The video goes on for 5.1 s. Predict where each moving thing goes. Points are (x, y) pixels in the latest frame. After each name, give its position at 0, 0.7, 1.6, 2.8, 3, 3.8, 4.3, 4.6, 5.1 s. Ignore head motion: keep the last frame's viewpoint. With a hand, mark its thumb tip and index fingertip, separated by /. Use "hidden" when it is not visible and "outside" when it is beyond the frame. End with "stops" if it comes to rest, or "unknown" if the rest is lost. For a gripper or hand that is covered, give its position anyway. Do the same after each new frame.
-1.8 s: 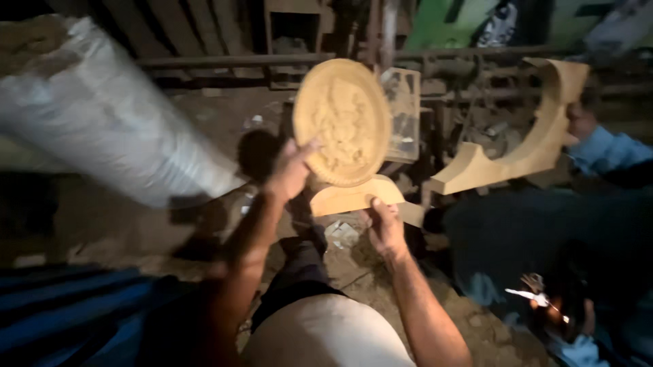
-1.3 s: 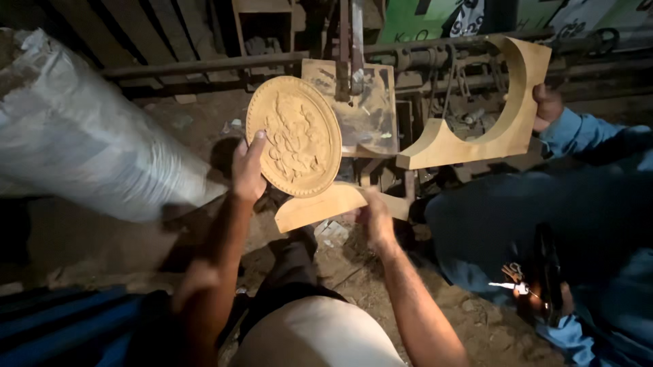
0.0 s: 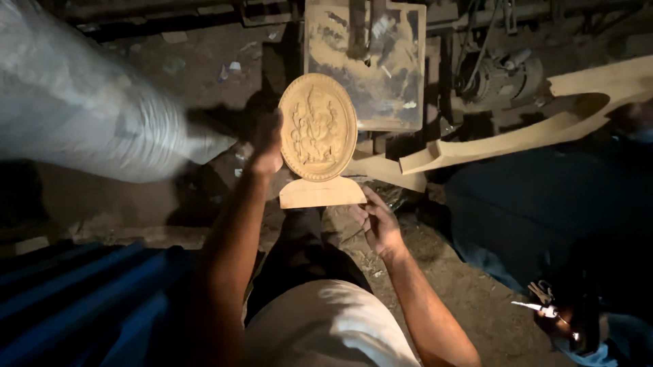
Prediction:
carved oval wooden plaque with base: (318, 140) (320, 130) (320, 115) (325, 111) (329, 113) (323, 111) (322, 112) (330, 109) (327, 115)
left hand: (280, 112)/(298, 110) (287, 102)/(300, 99) (288, 102)/(293, 93) (302, 110)/(300, 87) (300, 124)/(294, 96) (283, 224)/(298, 192) (289, 215)/(297, 187) (295, 222)/(298, 197) (290, 167)/(301, 160)
right hand: (370, 208)/(363, 189) (364, 199)/(355, 181) (371, 201)/(366, 191) (368, 168)/(360, 165) (374, 172)/(362, 168) (374, 176)/(363, 173) (370, 183)/(363, 178) (380, 191)/(376, 176) (381, 205)/(378, 190)

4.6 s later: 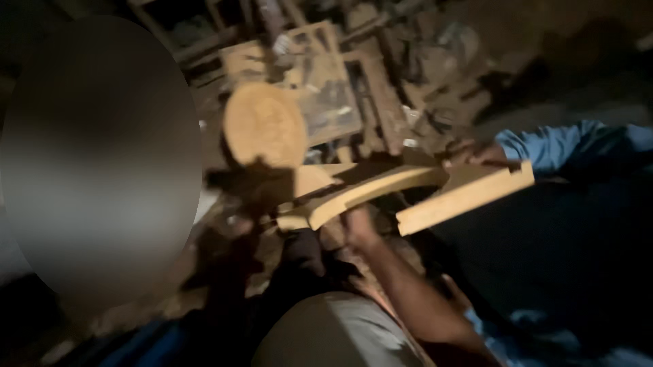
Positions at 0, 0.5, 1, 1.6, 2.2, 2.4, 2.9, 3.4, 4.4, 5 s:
carved oval wooden plaque with base: (268, 140) (263, 146) (266, 147) (268, 147) (267, 145) (269, 145) (272, 145) (274, 151) (259, 171) (261, 172)
long flat wooden plank: (321, 175) (321, 175) (321, 175) (321, 175) (321, 175) (321, 175) (321, 175) (321, 175) (318, 178) (320, 194)
left hand: (271, 253)/(270, 228) (248, 204)/(259, 194) (254, 202)/(267, 198) (245, 200)/(274, 199) (246, 196)/(271, 198) (251, 195)/(272, 198) (263, 194)/(284, 199) (257, 170)/(271, 182) (237, 194)/(242, 193) (230, 207)/(236, 193)
right hand: (339, 198)/(333, 184) (338, 211)/(333, 198) (333, 206)/(326, 201) (352, 196)/(345, 198) (357, 204)/(343, 209) (331, 205)/(324, 208) (300, 195)/(296, 193) (298, 211)/(295, 212) (361, 179)/(361, 161) (366, 215)/(377, 212)

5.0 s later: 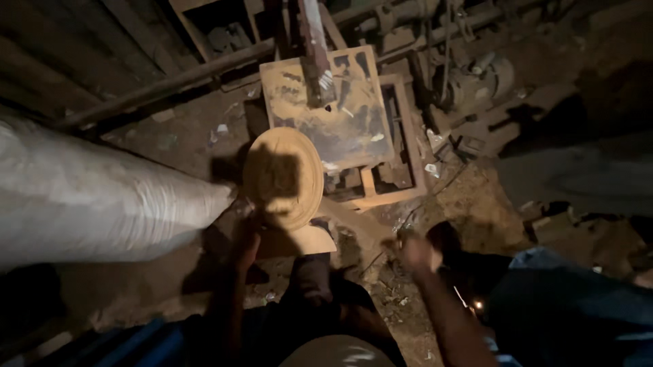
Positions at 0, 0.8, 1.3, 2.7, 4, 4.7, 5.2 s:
carved oval wooden plaque with base: (286, 189) (334, 198) (337, 184) (337, 171) stops
long flat wooden plank: (342, 216) (425, 272) (396, 193) (395, 179) (397, 173) (424, 174) (412, 178)
left hand: (251, 221)/(259, 207) (311, 210)/(308, 203) (318, 195)/(321, 194) (317, 185)/(316, 179) (321, 183)/(321, 183) (320, 183)/(319, 175) (319, 192)/(308, 182)
right hand: (389, 245)/(400, 243) (437, 342)/(441, 335) (407, 261)/(413, 238) (403, 244)/(413, 225) (405, 243)/(414, 222) (421, 250)/(431, 232) (409, 224)/(416, 216)

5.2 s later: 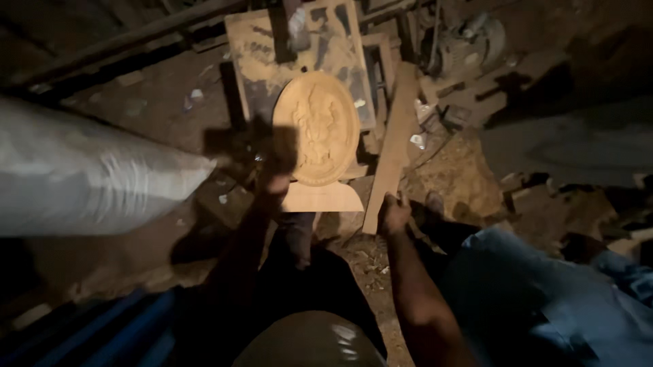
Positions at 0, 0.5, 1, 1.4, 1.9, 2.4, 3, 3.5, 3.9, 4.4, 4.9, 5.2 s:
carved oval wooden plaque with base: (317, 140) (317, 141) (321, 154) (339, 181) (348, 215) (351, 165) (354, 147) (354, 135) (356, 129) stops
long flat wooden plank: (393, 148) (395, 135) (394, 116) stops
left hand: (295, 162)/(283, 151) (293, 157)/(288, 168) (305, 175)/(302, 164) (307, 199)/(294, 190) (325, 204)/(329, 197) (326, 156)/(331, 156) (317, 112)/(291, 81) (320, 100)/(292, 66) (323, 98)/(294, 64) (320, 96)/(292, 65) (373, 114)/(360, 66) (373, 110)/(361, 65)
right hand: (388, 195)/(395, 187) (377, 189)/(383, 177) (355, 230)/(341, 213) (389, 212)/(387, 195) (401, 155)/(410, 136) (378, 188)/(373, 180) (384, 165)/(383, 160) (373, 157)/(392, 138) (375, 154)/(399, 136) (376, 151)/(396, 132) stops

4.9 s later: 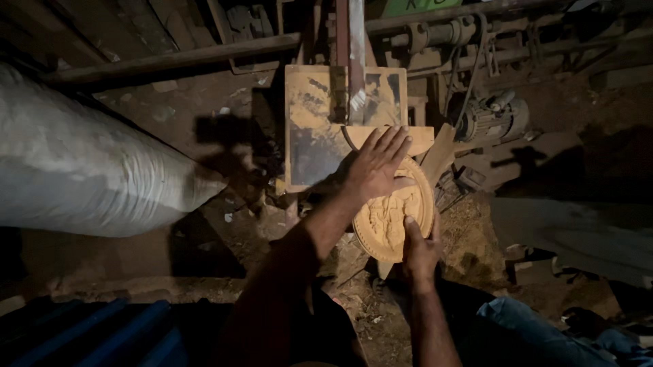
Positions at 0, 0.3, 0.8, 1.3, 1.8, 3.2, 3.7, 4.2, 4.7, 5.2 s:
left hand: (412, 183)/(406, 136) (412, 179)/(407, 135) (409, 173)/(407, 133) (410, 171)/(408, 132) (410, 172)/(407, 132) (408, 172)/(407, 132) (407, 171)/(406, 130) (407, 167)/(407, 129) stops

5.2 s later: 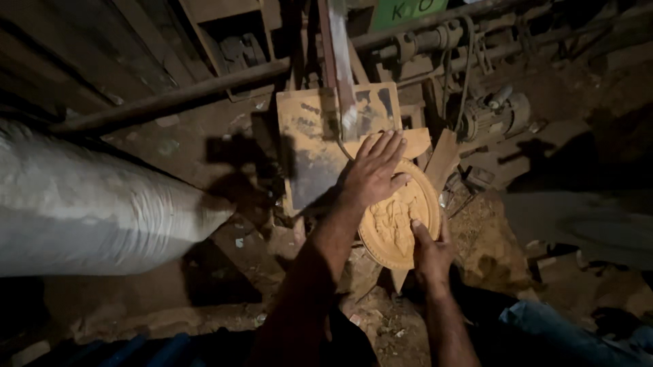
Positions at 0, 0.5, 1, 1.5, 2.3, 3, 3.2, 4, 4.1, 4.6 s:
carved oval wooden plaque with base: (398, 200) (398, 198) (398, 195) (398, 193) (400, 190) (399, 185) (398, 183) (395, 192) stops
left hand: (409, 177)/(401, 138) (408, 176)/(402, 137) (410, 172)/(401, 133) (410, 170)/(401, 132) (409, 166)/(401, 127) (406, 162)/(398, 123) (406, 160)/(397, 121) (407, 169)/(400, 130) stops
right hand: (416, 223)/(430, 202) (417, 222)/(429, 200) (417, 219)/(429, 199) (417, 215)/(431, 193) (420, 212)/(432, 191) (419, 207)/(433, 185) (416, 203)/(431, 185) (411, 214)/(425, 196) stops

